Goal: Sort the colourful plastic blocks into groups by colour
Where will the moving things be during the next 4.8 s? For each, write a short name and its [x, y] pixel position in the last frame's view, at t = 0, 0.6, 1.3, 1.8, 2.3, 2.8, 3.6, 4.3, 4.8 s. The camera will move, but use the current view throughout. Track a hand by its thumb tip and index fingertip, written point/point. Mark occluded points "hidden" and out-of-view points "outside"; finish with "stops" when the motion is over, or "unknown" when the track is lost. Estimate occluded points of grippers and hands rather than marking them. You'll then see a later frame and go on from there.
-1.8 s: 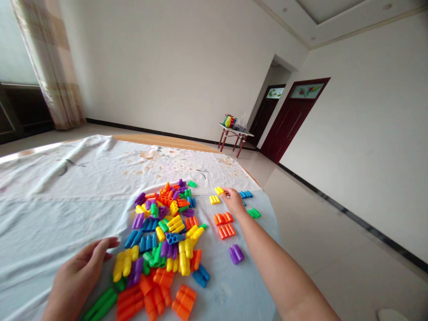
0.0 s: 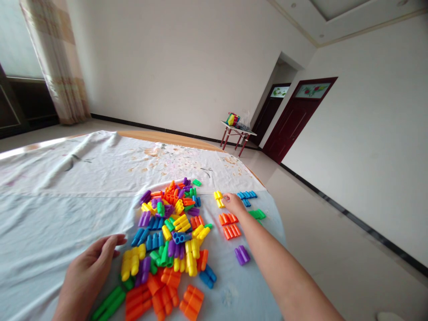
yellow plastic block: [192, 250] [192, 250] [192, 249] [189, 257] [187, 252] [182, 260] [194, 260] [175, 257] [176, 256]
yellow plastic block: [191, 266] [191, 266] [197, 263] [189, 267] [182, 260] [176, 253] [168, 251] [133, 256] [132, 255]
left hand: [120, 238]/[124, 241] [119, 238]/[124, 239] [117, 240]/[123, 240] [118, 240]/[123, 240] [118, 238]/[123, 239] [168, 273]/[176, 246] [161, 263]/[164, 244] [128, 241]/[131, 236] [115, 238]/[118, 235]
right hand: [223, 199]/[222, 196] [199, 242]/[195, 239] [202, 255]/[194, 243] [196, 265]/[190, 249] [193, 262]/[188, 245] [180, 269]/[179, 247] [184, 275]/[185, 246] [182, 265]/[179, 248] [174, 274]/[179, 245]

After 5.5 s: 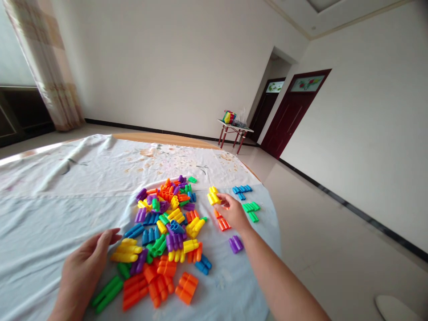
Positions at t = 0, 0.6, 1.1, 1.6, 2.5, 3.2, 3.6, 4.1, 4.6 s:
yellow plastic block: [214, 198] [222, 189] stops
yellow plastic block: [129, 247] [129, 247] [129, 247] [129, 247] [131, 251] [155, 259] [177, 241] [191, 240] [185, 246]
left hand: [114, 232]/[118, 233] [117, 232]/[120, 233] [117, 232]/[120, 233] [114, 232]/[121, 233] [134, 250]/[141, 238] [155, 247]/[153, 258] [144, 240]/[149, 240] [142, 238]/[147, 235] [126, 235]/[135, 235]
right hand: [216, 206]/[215, 196] [224, 193]/[222, 188] [226, 192]/[222, 186] [201, 223]/[195, 221] [196, 244]/[189, 240] [166, 264]/[165, 242] [180, 244]/[179, 232] [192, 237]/[187, 225] [186, 254]/[176, 243]

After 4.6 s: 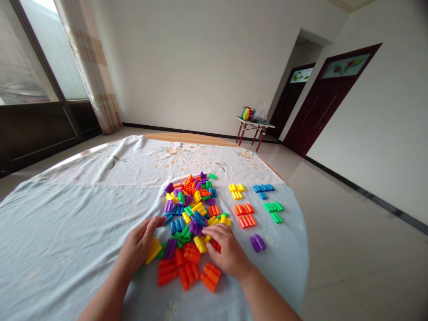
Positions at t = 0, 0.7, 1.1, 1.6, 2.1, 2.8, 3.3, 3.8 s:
yellow plastic block: [209, 237] [211, 241] [203, 244] [211, 233] [213, 229] [219, 232] [251, 193] [247, 194]
left hand: [159, 221]/[165, 222] [158, 224]/[158, 231] [158, 223]/[158, 230] [158, 223]/[157, 229] [157, 223]/[156, 225] stops
right hand: [210, 244]/[201, 233] [213, 242]/[207, 232] [200, 253]/[200, 245] [219, 238]/[213, 229] [216, 240]/[216, 223] [225, 239]/[221, 224] [256, 195]/[253, 186] [252, 196]/[247, 189]

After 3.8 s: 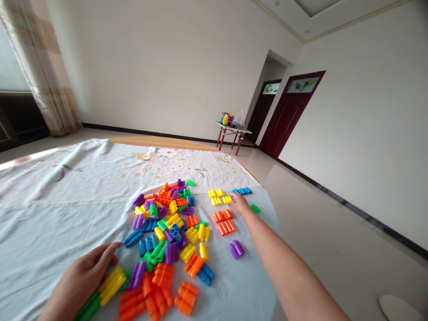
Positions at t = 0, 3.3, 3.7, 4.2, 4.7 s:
orange plastic block: [163, 276] [190, 254] [238, 219] [239, 222] [238, 224]
right hand: [232, 201]/[227, 195] [191, 265]/[190, 241] [235, 224]/[235, 213] [239, 225]/[236, 220] [241, 224]/[236, 219]

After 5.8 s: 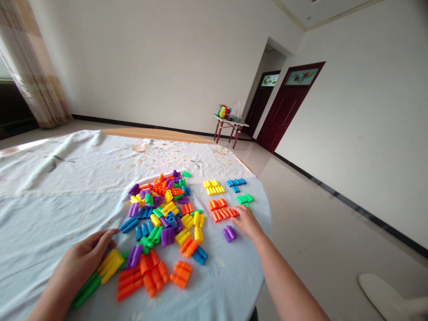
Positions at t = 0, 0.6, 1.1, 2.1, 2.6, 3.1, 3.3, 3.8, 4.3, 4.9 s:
right hand: [233, 218]/[229, 208] [234, 217]/[229, 209] [205, 231]/[198, 225] [163, 268]/[160, 260] [146, 303]/[153, 268] [143, 301]/[156, 267] [143, 301]/[156, 267] [144, 298]/[156, 268] [173, 258]/[167, 256] [169, 243]/[158, 235]

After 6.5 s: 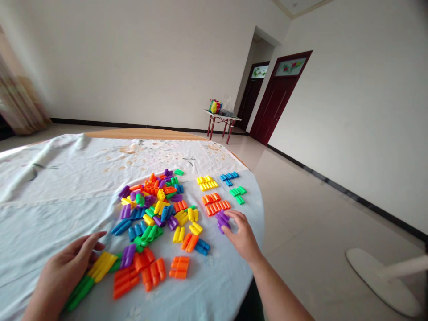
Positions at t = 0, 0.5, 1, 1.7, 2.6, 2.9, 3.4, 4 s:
purple plastic block: [223, 220] [235, 219] [232, 238] [230, 235] [228, 239] stops
right hand: [225, 225]/[225, 213] [237, 226]/[236, 215] [236, 249]/[233, 231] [231, 244]/[230, 226] [179, 247]/[173, 237] [139, 259]/[124, 254] [162, 234]/[151, 227] [162, 235]/[152, 225]

